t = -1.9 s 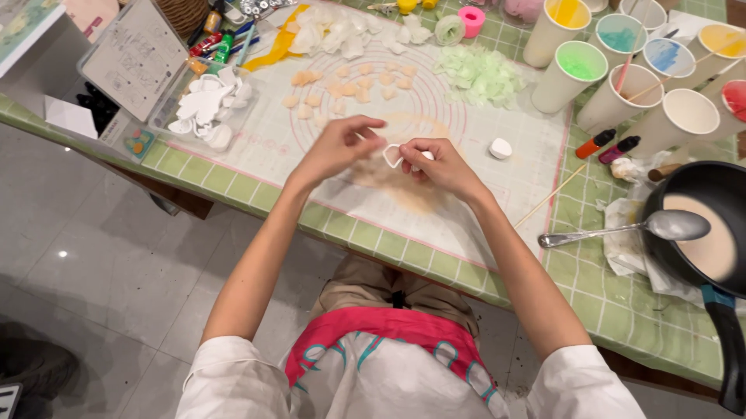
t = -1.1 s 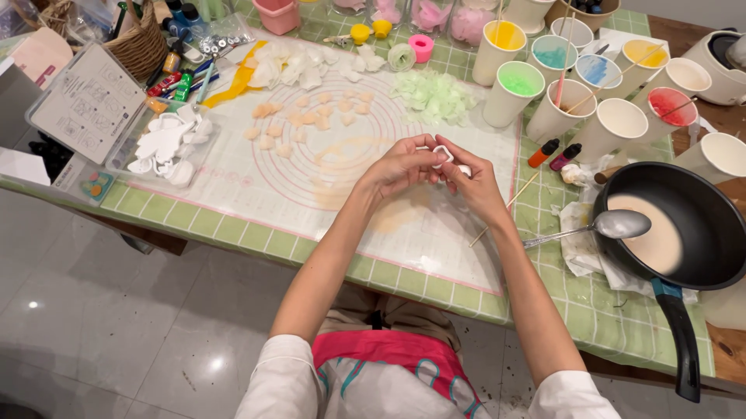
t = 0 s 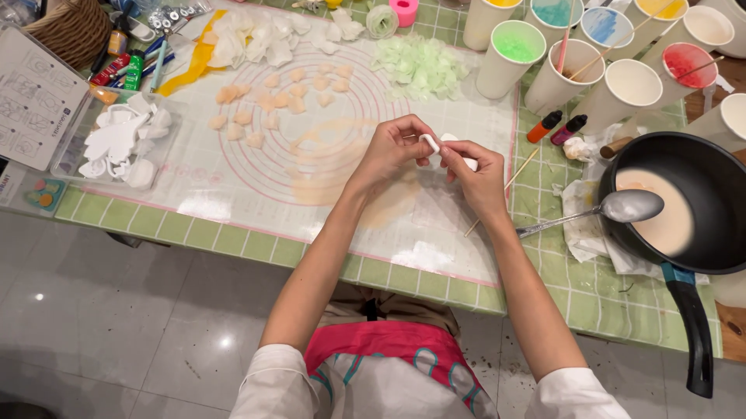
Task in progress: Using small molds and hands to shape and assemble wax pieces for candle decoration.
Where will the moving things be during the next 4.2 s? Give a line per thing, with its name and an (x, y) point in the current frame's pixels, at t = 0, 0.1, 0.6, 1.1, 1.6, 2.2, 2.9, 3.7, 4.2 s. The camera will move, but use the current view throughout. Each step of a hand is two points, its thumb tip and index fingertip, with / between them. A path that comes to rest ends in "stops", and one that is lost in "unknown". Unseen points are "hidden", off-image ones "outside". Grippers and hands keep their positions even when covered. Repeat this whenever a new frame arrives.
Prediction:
white petal-shaped outline cutter: (429, 144) (431, 145) (441, 143) (432, 188) stops
white petal mold, hollow half: (469, 164) (469, 163) (480, 157) (477, 163) (459, 153) (445, 152) (444, 149) (481, 135) (499, 133)
thin peach wax petal: (435, 145) (436, 146) (449, 136) (464, 124) (438, 130) (443, 152) (443, 149) (480, 134) (498, 131)
left hand: (432, 143)/(430, 139) (433, 144)/(432, 140) (435, 139)/(444, 125) (429, 190)/(447, 181) (429, 131)/(430, 132) (437, 149)/(430, 150) (438, 145)/(431, 143) (457, 113)/(456, 112) (449, 156)/(461, 126)
right hand: (444, 151)/(439, 145) (445, 151)/(439, 145) (458, 143)/(452, 148) (474, 136)/(465, 134) (483, 138)/(452, 126) (459, 144)/(441, 140) (457, 144)/(445, 134) (499, 131)/(485, 116) (519, 131)/(504, 119)

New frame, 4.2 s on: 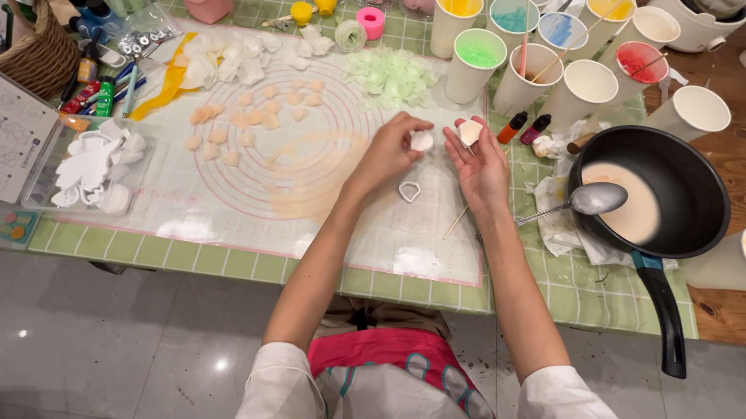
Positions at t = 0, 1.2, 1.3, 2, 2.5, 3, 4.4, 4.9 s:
white petal mold, hollow half: (470, 133) (452, 143) (455, 137) (447, 145) (447, 144) (451, 140) stops
white petal mold, pressing half: (421, 141) (447, 137) (451, 131) (445, 139) (445, 138) (450, 132) (444, 133) (438, 135)
left hand: (423, 158)/(432, 128) (450, 166)/(457, 115) (454, 154)/(447, 100) (446, 139)/(452, 131) (445, 135)/(451, 129) (451, 145)/(452, 109) (447, 135)/(450, 133) (435, 128)/(442, 140)
right hand: (488, 130)/(473, 119) (459, 136)/(447, 117) (463, 135)/(450, 115) (449, 142)/(445, 128) (446, 141)/(445, 125) (453, 145)/(459, 124) (456, 139)/(453, 117) (444, 139)/(445, 117)

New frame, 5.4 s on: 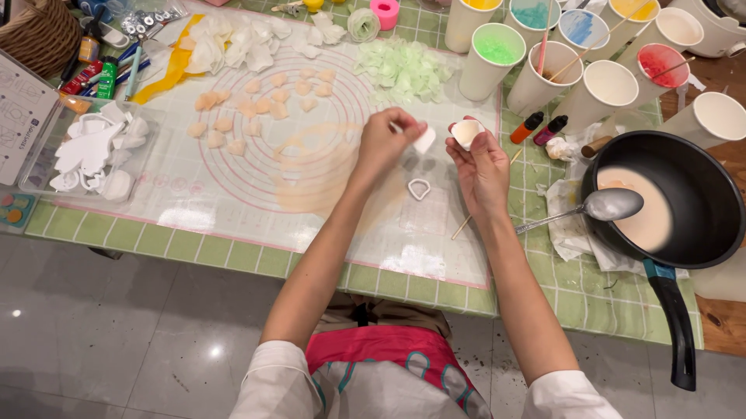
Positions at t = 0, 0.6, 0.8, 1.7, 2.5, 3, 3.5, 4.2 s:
white petal mold, hollow half: (467, 133) (466, 137) (468, 138) (464, 163) (472, 165) (475, 160) (478, 163) (484, 146)
white petal mold, pressing half: (423, 140) (431, 165) stops
thin peach wax petal: (466, 132) (464, 136) (462, 135) (441, 132) (443, 131) (444, 131) (450, 128) (280, 114)
left hand: (424, 127)/(416, 132) (458, 142)/(458, 122) (456, 142)/(455, 125) (438, 130)/(431, 139) (445, 130)/(438, 137) (443, 131)/(436, 135) (442, 128)/(439, 132) (276, 115)/(269, 116)
right hand: (486, 134)/(465, 120) (478, 135)/(465, 127) (481, 134)/(466, 130) (444, 149)/(447, 141) (451, 145)/(455, 137) (450, 143)/(457, 132) (456, 143)/(459, 137) (482, 136)/(475, 127)

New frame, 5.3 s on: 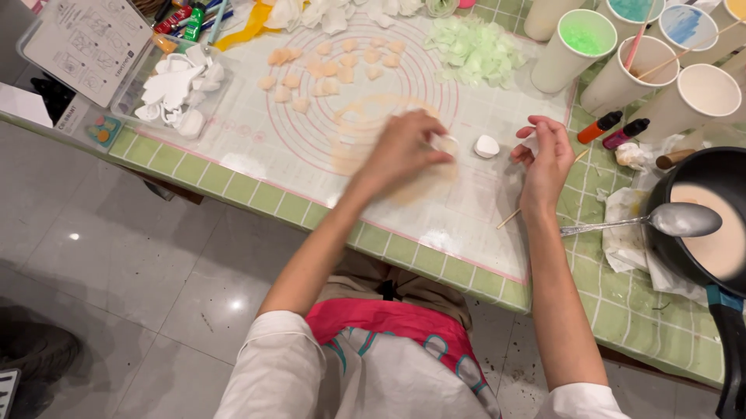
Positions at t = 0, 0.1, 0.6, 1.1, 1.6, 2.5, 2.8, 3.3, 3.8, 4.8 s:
white petal-shaped outline cutter: (444, 144) (401, 126) (369, 129) (371, 129) (378, 127) (382, 133) (380, 130) (375, 126) stops
white petal mold, hollow half: (535, 143) (534, 144) (426, 147) (401, 135) hidden hidden hidden hidden hidden hidden
left hand: (451, 163)/(443, 140) (412, 145)/(404, 124) (376, 144)/(365, 128) (380, 148)/(372, 124) (373, 139)/(371, 124) (374, 142)/(377, 129) (373, 138)/(375, 129) (379, 141)/(370, 121) (377, 144)/(371, 126) (368, 133)/(372, 131)
right hand: (544, 123)/(532, 122) (527, 126)/(521, 124) (403, 146)/(401, 129) (379, 138)/(382, 127) (377, 138)/(384, 120) (380, 143)/(391, 135) (379, 141)/(387, 133) (384, 152)/(391, 120) stops

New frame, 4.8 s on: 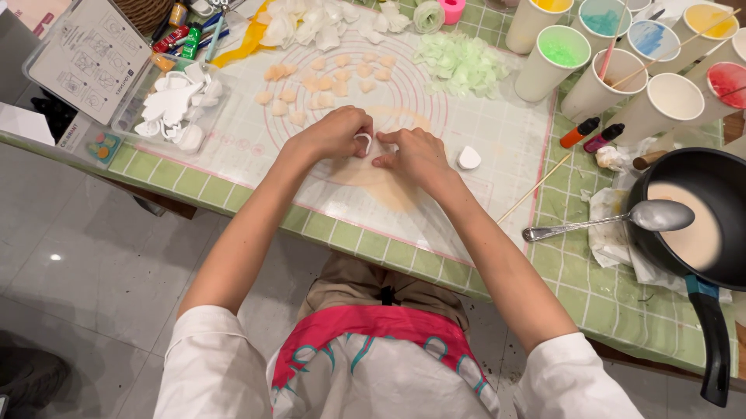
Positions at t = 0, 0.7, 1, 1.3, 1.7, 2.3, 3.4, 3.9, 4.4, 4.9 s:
white petal-shaped outline cutter: (362, 143) (371, 144) (371, 144) (369, 142) (366, 140) (420, 107) (487, 120) (501, 133) stops
white petal mold, hollow half: hidden hidden hidden hidden hidden (456, 138) (532, 149) (535, 150) (514, 139) (502, 139)
thin peach wax petal: hidden hidden hidden hidden (366, 142) (418, 108) (492, 131) (510, 124) (511, 137) (501, 139)
left hand: (359, 145)/(363, 143) (362, 150)/(365, 144) (361, 149)/(364, 144) (360, 149)/(362, 144) (361, 152)/(362, 144) (422, 107)/(426, 90) (491, 118)/(491, 113) (492, 110)/(493, 105) (502, 135)/(500, 135) (493, 135)/(486, 137)
right hand: (374, 167)/(380, 138) (373, 166)/(376, 141) (374, 165)/(377, 141) (374, 165)/(377, 140) (376, 166)/(381, 137) (426, 132)/(439, 91) (508, 133)/(499, 135) (521, 129)/(514, 130) (537, 129)/(518, 125) (521, 130)/(501, 126)

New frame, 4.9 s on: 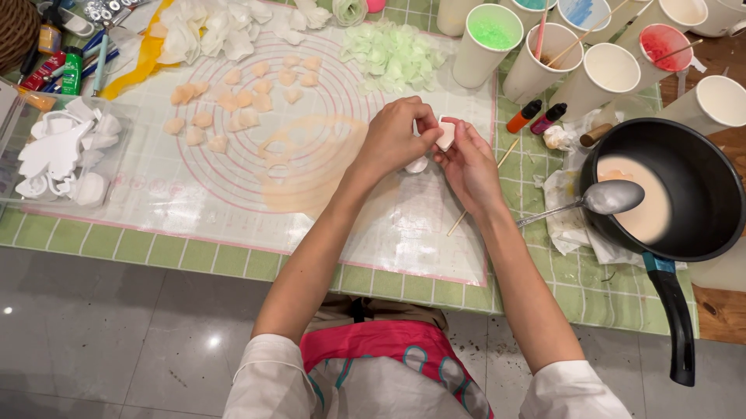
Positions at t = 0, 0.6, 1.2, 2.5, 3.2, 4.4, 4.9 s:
white petal mold, hollow half: (445, 135) (464, 123) (465, 123) (459, 132) (458, 129) (455, 132) (452, 132)
white petal mold, pressing half: (416, 164) (416, 164) (443, 117) (458, 126) (458, 124) (453, 127) (451, 127)
thin peach wax petal: (444, 135) (464, 121) (465, 121) hidden hidden hidden hidden
left hand: (435, 132)/(428, 135) (436, 129)/(426, 124) (439, 117)/(443, 103) (456, 127)/(462, 115) (453, 120)/(462, 102) (459, 134)/(459, 128) (456, 131)/(462, 126)
right hand: (463, 124)/(443, 120) (486, 119)/(468, 109) (485, 121)/(466, 108) (464, 130)/(455, 118) (461, 129)/(457, 114) (466, 132)/(451, 120) (464, 131)/(449, 118)

